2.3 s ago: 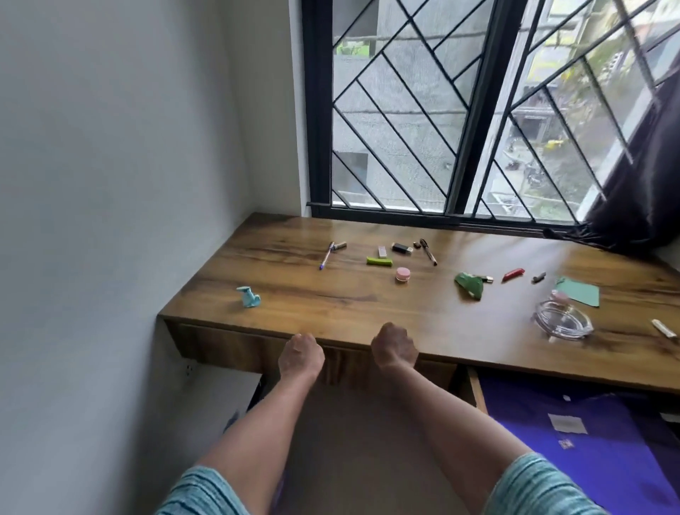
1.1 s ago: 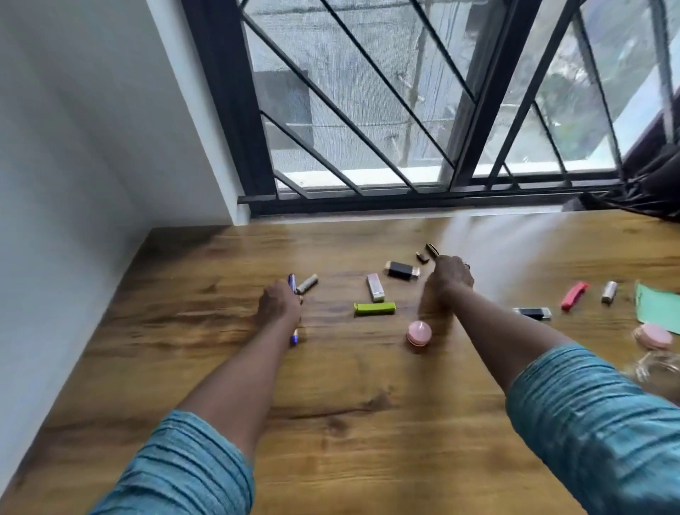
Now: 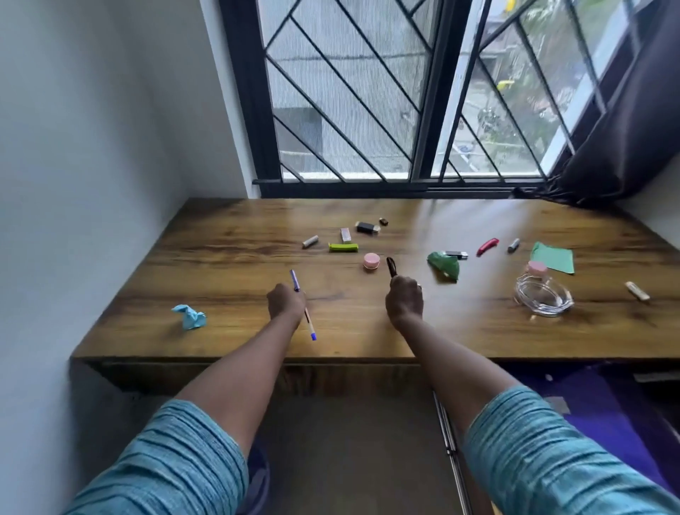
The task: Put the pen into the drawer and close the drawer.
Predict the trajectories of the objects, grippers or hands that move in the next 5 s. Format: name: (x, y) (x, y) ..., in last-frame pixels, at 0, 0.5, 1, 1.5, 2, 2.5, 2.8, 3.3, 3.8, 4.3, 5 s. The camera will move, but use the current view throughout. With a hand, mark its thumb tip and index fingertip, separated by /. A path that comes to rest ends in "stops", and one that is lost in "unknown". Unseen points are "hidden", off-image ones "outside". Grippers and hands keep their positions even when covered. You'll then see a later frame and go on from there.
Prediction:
blue ballpoint pen: (304, 305) (332, 412) outside outside outside outside outside outside outside outside hidden
black pen: (394, 272) (440, 373) (610, 511) outside outside outside outside outside outside outside hidden
wooden drawer with purple folder and books: (563, 435) (563, 435) (563, 435) (563, 435) (563, 435) (563, 435) (563, 435) outside outside outside (619, 405)
left hand: (301, 293)/(295, 297) (328, 378)/(321, 379) (458, 472)/(445, 467) outside outside outside outside outside outside outside (591, 435)/(591, 451)
right hand: (404, 288)/(396, 284) (450, 392)/(440, 381) outside outside outside outside outside outside outside outside outside

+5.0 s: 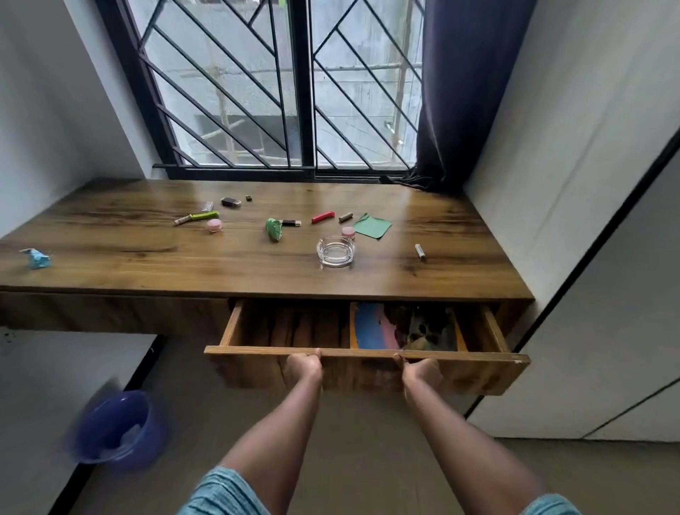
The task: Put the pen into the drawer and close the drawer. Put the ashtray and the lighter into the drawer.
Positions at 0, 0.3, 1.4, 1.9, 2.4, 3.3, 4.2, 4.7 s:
wooden drawer with purple folder and books: (367, 336) (367, 326) (368, 314) (374, 307) stops
white AA battery: (420, 252) (420, 252) (420, 252) (417, 250) (415, 249) (344, 234) hidden hidden
left hand: (322, 352)/(320, 364) (322, 326)/(321, 329) (338, 307)/(337, 314) (355, 241)/(358, 242) (352, 208)/(342, 210) (342, 235)/(337, 237) (324, 239)/(326, 242) (301, 238)/(300, 243)
right hand: (398, 360)/(419, 370) (396, 330)/(416, 337) (392, 300)/(404, 303) (409, 244)/(411, 239) (418, 230)/(416, 233) (342, 231)/(345, 228) (346, 232)/(344, 234) (325, 230)/(322, 230)

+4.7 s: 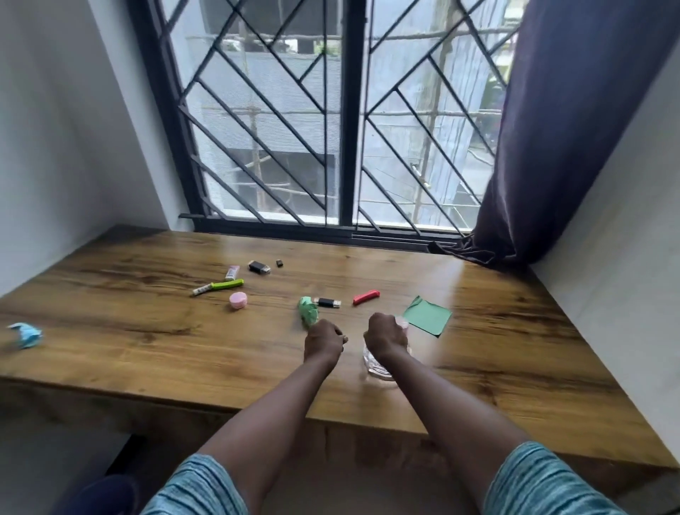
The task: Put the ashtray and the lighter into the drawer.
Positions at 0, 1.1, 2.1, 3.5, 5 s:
left hand: (346, 339)/(344, 344) (165, 301)/(163, 303) (267, 297)/(274, 293) (358, 339)/(364, 332) unknown
right hand: (379, 332)/(373, 329) (190, 284)/(189, 286) (277, 292)/(277, 287) (379, 341)/(376, 338) unknown

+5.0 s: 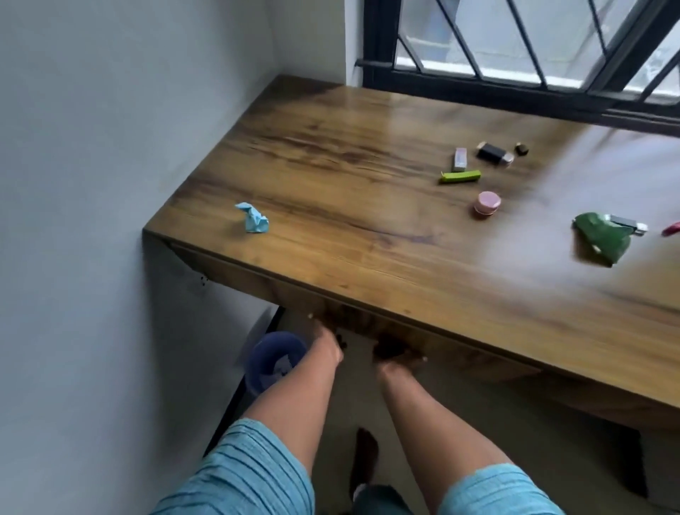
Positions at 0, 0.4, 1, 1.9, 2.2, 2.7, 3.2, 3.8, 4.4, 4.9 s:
plain wooden drawer: hidden (345, 317) (335, 326) (324, 343) (319, 347) (311, 368) (302, 371) (272, 357) stops

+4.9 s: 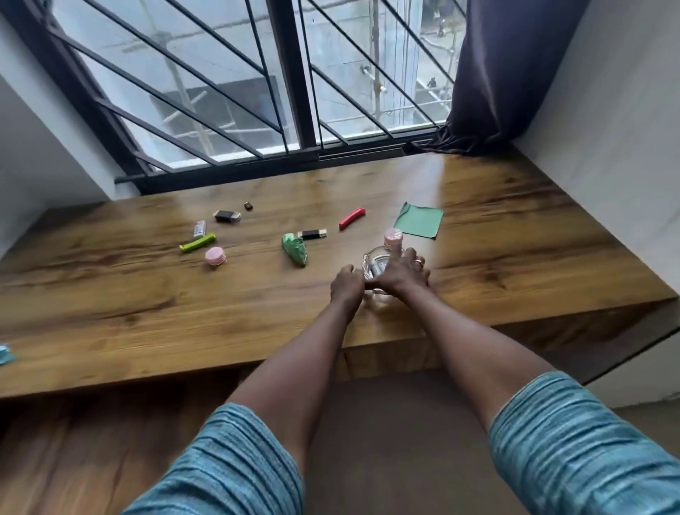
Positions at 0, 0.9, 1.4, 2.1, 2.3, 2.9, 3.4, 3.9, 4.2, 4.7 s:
clear glass ashtray: (385, 271) (255, 378) outside outside outside outside stops
left hand: (359, 273)/(366, 275) (228, 382)/(236, 369) outside outside outside outside (204, 486)/(220, 476) (280, 369)/(281, 368) (260, 312)/(259, 315) (233, 221)/(231, 225)
right hand: (360, 282)/(399, 241) (217, 421)/(260, 345) outside outside outside outside (231, 493)/(259, 471) (358, 349)/(368, 334) (354, 294)/(356, 281) (310, 231)/(297, 222)

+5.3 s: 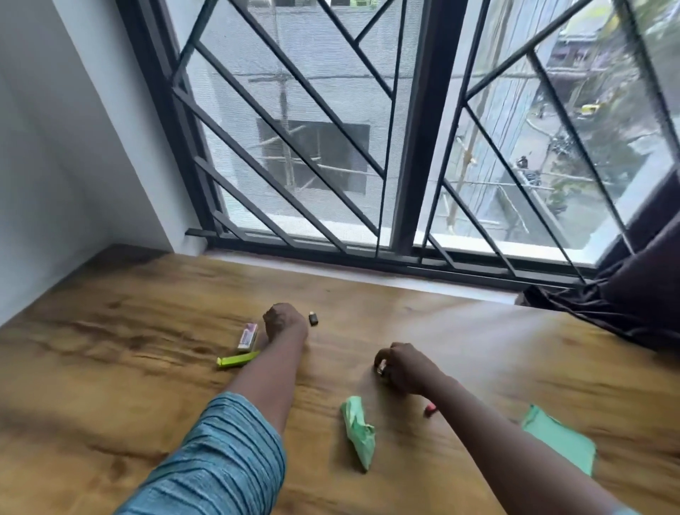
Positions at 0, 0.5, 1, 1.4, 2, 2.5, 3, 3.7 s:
wide black USB stick: (300, 332) (313, 334) (298, 443) outside outside outside outside outside
slim black USB stick: (382, 371) (387, 371) (403, 459) outside outside outside outside outside
left hand: (283, 317)/(281, 319) (320, 339)/(299, 331) (315, 467)/(282, 451) outside outside outside outside outside
right hand: (390, 369)/(377, 364) (388, 378)/(380, 365) (408, 470)/(394, 440) outside outside outside outside outside

